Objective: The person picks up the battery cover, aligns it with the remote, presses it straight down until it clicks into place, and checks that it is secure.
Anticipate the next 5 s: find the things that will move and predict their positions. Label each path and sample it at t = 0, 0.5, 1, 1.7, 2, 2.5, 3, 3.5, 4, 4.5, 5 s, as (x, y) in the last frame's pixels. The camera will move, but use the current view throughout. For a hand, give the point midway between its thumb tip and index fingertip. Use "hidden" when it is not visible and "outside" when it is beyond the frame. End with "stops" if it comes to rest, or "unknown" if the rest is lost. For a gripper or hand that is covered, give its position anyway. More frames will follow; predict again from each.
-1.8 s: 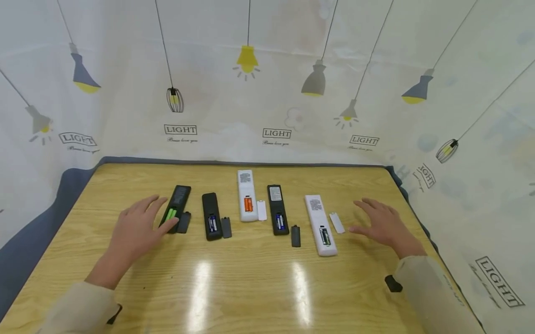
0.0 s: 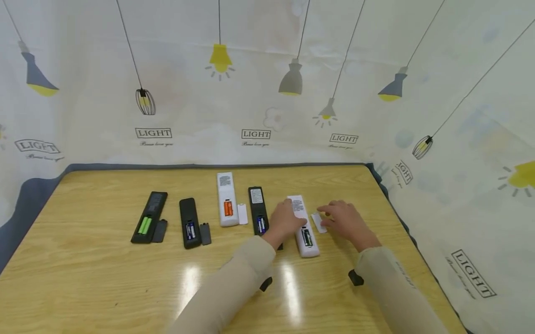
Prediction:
white remote with dark batteries: (303, 226) (303, 227) (305, 226) (307, 221) (293, 217) (259, 219) (248, 223) stops
white battery cover: (319, 223) (319, 223) (321, 224) (324, 224) (318, 221) (294, 221) (274, 225) (258, 237) (249, 240) (248, 245) (248, 245)
left hand: (297, 206) (300, 208) (301, 210) (303, 202) (291, 198) (259, 199) (246, 203) stops
right hand: (318, 214) (315, 215) (317, 217) (322, 215) (317, 213) (294, 210) (275, 215) (260, 226) (249, 229) stops

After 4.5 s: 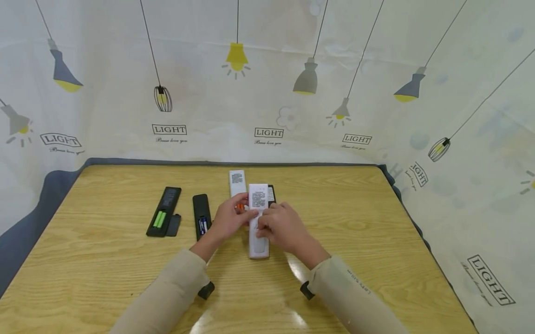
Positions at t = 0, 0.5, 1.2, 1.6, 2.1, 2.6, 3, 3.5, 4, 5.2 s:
right hand: (260, 230) (261, 230) (261, 231) (260, 229) (267, 219) (265, 219) (265, 221) stops

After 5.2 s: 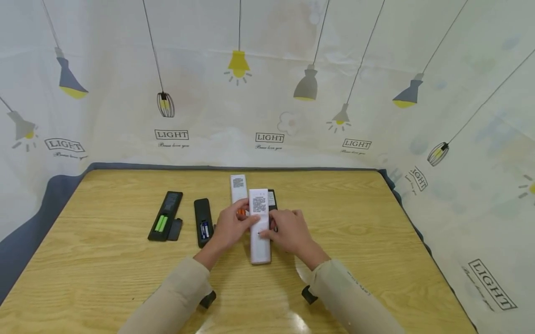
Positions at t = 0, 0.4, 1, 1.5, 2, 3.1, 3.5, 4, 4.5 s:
white remote with dark batteries: (260, 225) (261, 226) (275, 223) (311, 225) (318, 232) (312, 237) stops
white battery cover: (262, 247) (262, 246) (276, 240) (313, 243) (320, 249) hidden hidden hidden hidden
left hand: (258, 205) (258, 205) (271, 202) (301, 206) (308, 216) (271, 202) (271, 203) (273, 207) (273, 202)
right hand: (266, 227) (266, 228) (289, 214) (324, 207) (328, 210) (292, 230) (288, 234) stops

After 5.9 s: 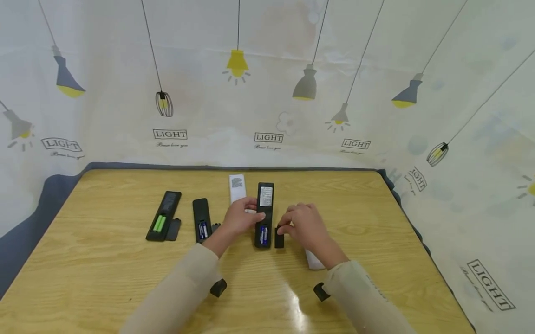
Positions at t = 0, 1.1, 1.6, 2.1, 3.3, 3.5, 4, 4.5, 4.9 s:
black battery cover: (279, 238) (261, 239) stops
right hand: (278, 226) (262, 225) (263, 227) (264, 226) stops

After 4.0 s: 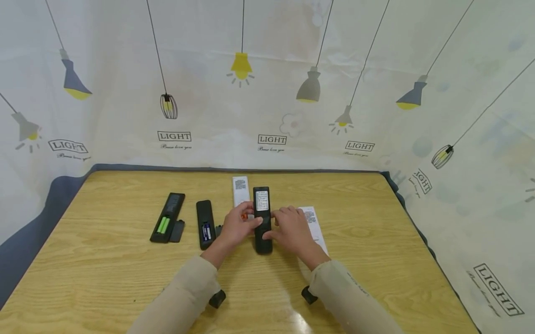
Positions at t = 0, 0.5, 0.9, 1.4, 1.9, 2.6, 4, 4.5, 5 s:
black remote with white label: (262, 220) (263, 221) (263, 221) (269, 221) (284, 234) (285, 242) stops
black battery cover: (263, 241) (263, 241) (264, 242) (270, 243) (285, 254) (288, 262) stops
left hand: (261, 209) (262, 209) (262, 209) (267, 210) (281, 220) (284, 230) (274, 227) (251, 206) (238, 196)
right hand: (267, 224) (269, 223) (270, 225) (280, 216) (299, 210) (301, 212) (293, 217) (277, 220) (265, 217)

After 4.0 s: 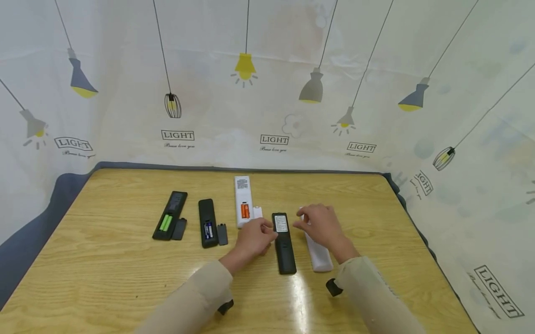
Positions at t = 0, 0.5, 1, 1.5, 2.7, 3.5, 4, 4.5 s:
white remote with orange batteries: (244, 201) (244, 201) (244, 201) (243, 201) (246, 200) (249, 200) (252, 213) (253, 215)
white battery cover: (258, 213) (258, 213) (258, 213) (258, 213) (260, 217) (269, 217) (267, 226) (263, 230)
left hand: (275, 227) (252, 206) (240, 195) (242, 193) (245, 196) (249, 191) (254, 201) (253, 202)
right hand: (294, 217) (278, 220) (266, 216) (261, 211) (262, 211) (272, 208) (270, 215) (266, 219)

